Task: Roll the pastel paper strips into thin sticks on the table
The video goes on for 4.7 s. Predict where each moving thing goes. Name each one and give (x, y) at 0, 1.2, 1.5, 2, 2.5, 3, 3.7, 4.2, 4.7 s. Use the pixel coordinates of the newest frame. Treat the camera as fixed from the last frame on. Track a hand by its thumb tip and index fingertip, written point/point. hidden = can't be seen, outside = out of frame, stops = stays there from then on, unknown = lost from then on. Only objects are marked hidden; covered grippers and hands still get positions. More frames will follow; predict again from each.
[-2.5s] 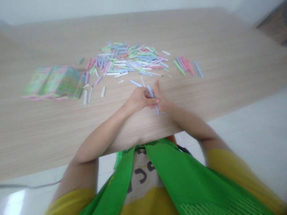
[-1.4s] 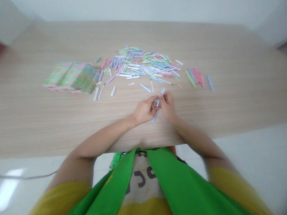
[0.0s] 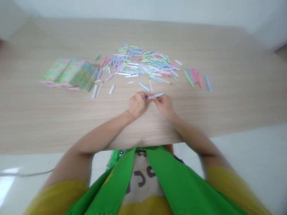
light blue pen barrel: (147, 99) (152, 98) (150, 100) (147, 102) (150, 100) (149, 101) (143, 108) (144, 102) (153, 105)
light blue pen end piece: (158, 95) (163, 94) (162, 94) (162, 95) (163, 96) (159, 95) (161, 96) (162, 91) (169, 92)
left hand: (152, 99)/(144, 97) (151, 98)/(150, 103) (151, 99)/(151, 104) (150, 102)/(152, 106) unknown
right hand: (150, 96)/(150, 98) (153, 95)/(155, 100) (150, 96)/(151, 97) (156, 92)/(159, 97) (154, 93)/(160, 100) (151, 94)/(153, 99) (154, 98)/(154, 100) (161, 87)/(156, 92) (165, 86)/(163, 94)

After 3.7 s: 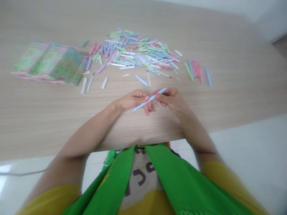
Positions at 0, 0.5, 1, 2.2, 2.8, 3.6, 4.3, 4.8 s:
light blue pen barrel: (141, 106) (141, 98) (152, 101) (151, 100) (151, 97) (149, 96) (145, 101) (148, 99)
light blue pen end piece: (161, 91) (162, 86) (170, 87) (161, 89) (162, 89) (165, 87) (179, 87) (165, 93)
thin white pen refill: hidden hidden (158, 97) hidden hidden hidden (153, 89) (154, 96)
left hand: (151, 97)/(151, 107) (150, 85)/(150, 97) (158, 97)/(155, 103) (154, 102)/(155, 105) (155, 100)/(154, 101) (151, 93)/(155, 100) (152, 93)/(152, 97) (154, 98)/(154, 101)
right hand: (154, 95)/(153, 96) (161, 81)/(155, 86) (166, 80)/(163, 89) (154, 91)/(155, 93) (155, 88)/(154, 91) (159, 86)/(156, 92) (182, 77)/(176, 86) (159, 93)/(156, 94)

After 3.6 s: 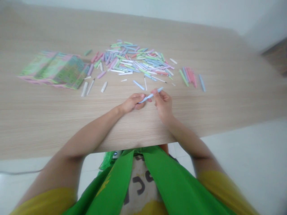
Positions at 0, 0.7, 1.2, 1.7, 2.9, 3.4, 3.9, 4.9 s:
light blue pen barrel: (145, 99) (141, 103) (144, 102) (145, 103) (148, 103) (143, 103) (149, 108) (150, 106)
light blue pen end piece: (159, 90) (173, 90) (160, 96) (160, 96) (164, 96) (172, 90) (170, 97) (162, 97)
thin white pen refill: hidden (149, 93) (150, 99) (150, 101) (153, 101) (150, 96) (157, 104) hidden
left hand: (146, 96)/(151, 103) (148, 96)/(148, 100) (149, 100)/(150, 104) (148, 103)/(149, 104) (158, 104)/(153, 103) (149, 99)/(148, 101) (154, 107)/(154, 110) (156, 108)/(147, 86)
right hand: (154, 89)/(152, 95) (174, 81)/(170, 90) (153, 96)/(151, 97) (155, 94)/(155, 98) (156, 95)/(160, 100) (170, 86)/(162, 94) (184, 86)/(170, 95) (156, 93)/(159, 101)

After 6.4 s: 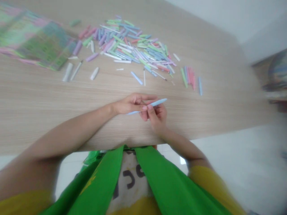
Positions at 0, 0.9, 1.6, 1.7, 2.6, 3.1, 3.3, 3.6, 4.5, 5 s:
light blue pen barrel: (135, 112) (133, 108) (143, 106) (145, 107) (144, 102) (141, 102) (144, 103) (144, 102) (145, 105) (146, 109)
light blue pen end piece: (159, 102) (155, 107) (156, 106) (158, 108) (154, 105) (152, 104) (153, 104) (155, 104) (158, 105) hidden
left hand: (149, 109)/(159, 99) (143, 109)/(155, 100) (146, 111)/(151, 89) (147, 111)/(151, 87) (144, 105)/(152, 85) (144, 107)/(148, 82) (145, 106)/(150, 85) (145, 105)/(150, 84) (147, 109)/(152, 87) (146, 112)/(154, 93)
right hand: (149, 105)/(148, 104) (151, 105)/(150, 105) (148, 102)/(151, 107) (148, 100)/(153, 108) (149, 95)/(149, 111) (143, 101)/(147, 103) (147, 98)/(150, 111) (158, 93)/(149, 100) (153, 101)/(152, 102) (144, 105)/(145, 113)

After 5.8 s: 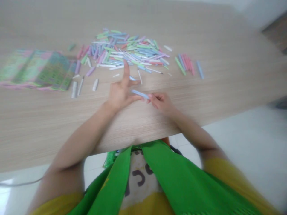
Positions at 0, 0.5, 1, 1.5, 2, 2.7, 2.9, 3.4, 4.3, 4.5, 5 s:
light blue pen barrel: (139, 93) (137, 98) (144, 98) (141, 95) (151, 94) (151, 94) (154, 88) (154, 77) (146, 95) (146, 96) (144, 97)
light blue pen end piece: hidden hidden (155, 101) (153, 97) (169, 94) (171, 80) (172, 61) (163, 51) (165, 60) (165, 59) (160, 63)
left hand: (145, 97)/(133, 64) (136, 94)/(132, 100) (137, 98)/(140, 93) (140, 97)/(139, 91) (145, 96)/(146, 92) (147, 97)/(150, 106) (149, 98)/(155, 103) (156, 84)/(154, 85) (145, 96)/(151, 96) (145, 98)/(151, 94) (146, 96)/(149, 96)
right hand: (149, 94)/(149, 104) (145, 99)/(145, 104) (153, 99)/(155, 99) (150, 97)/(158, 99) (170, 84)/(162, 90) (162, 79)/(164, 86) (157, 63)/(160, 76) (155, 47)/(155, 59) (158, 55)/(154, 69) (157, 55)/(155, 70) (153, 55)/(154, 73)

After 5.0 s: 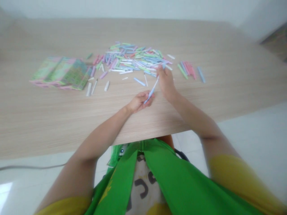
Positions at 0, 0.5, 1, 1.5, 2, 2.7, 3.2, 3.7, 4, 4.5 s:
light blue pen barrel: (149, 96) (151, 93) (152, 92) (151, 93) (150, 92) (146, 94) (147, 94) (140, 87) (134, 79) (130, 83)
light blue pen end piece: (164, 67) (170, 72) (165, 80) (166, 78) (168, 83) (170, 73) (170, 71) (183, 72) (170, 76) (165, 81)
thin white pen refill: (156, 84) (157, 85) (156, 86) (154, 85) (154, 81) (155, 79) (158, 80) (169, 76) (157, 83) (148, 87)
left hand: (151, 95)/(154, 95) (150, 95)/(155, 88) (151, 94)/(155, 88) (150, 94)/(155, 88) (150, 93)/(154, 87) (148, 93)/(153, 87) (147, 94)/(152, 89) (143, 88)/(140, 73) (135, 84)/(136, 79) (134, 83)/(131, 79)
right hand: (158, 60)/(158, 75) (166, 65)/(162, 79) (172, 69)/(167, 76) (167, 74)/(169, 74) (165, 79)/(169, 79) (165, 66)/(166, 76) (165, 70)/(165, 77) (179, 72)/(178, 75) (167, 77)/(167, 81) (163, 80)/(165, 81)

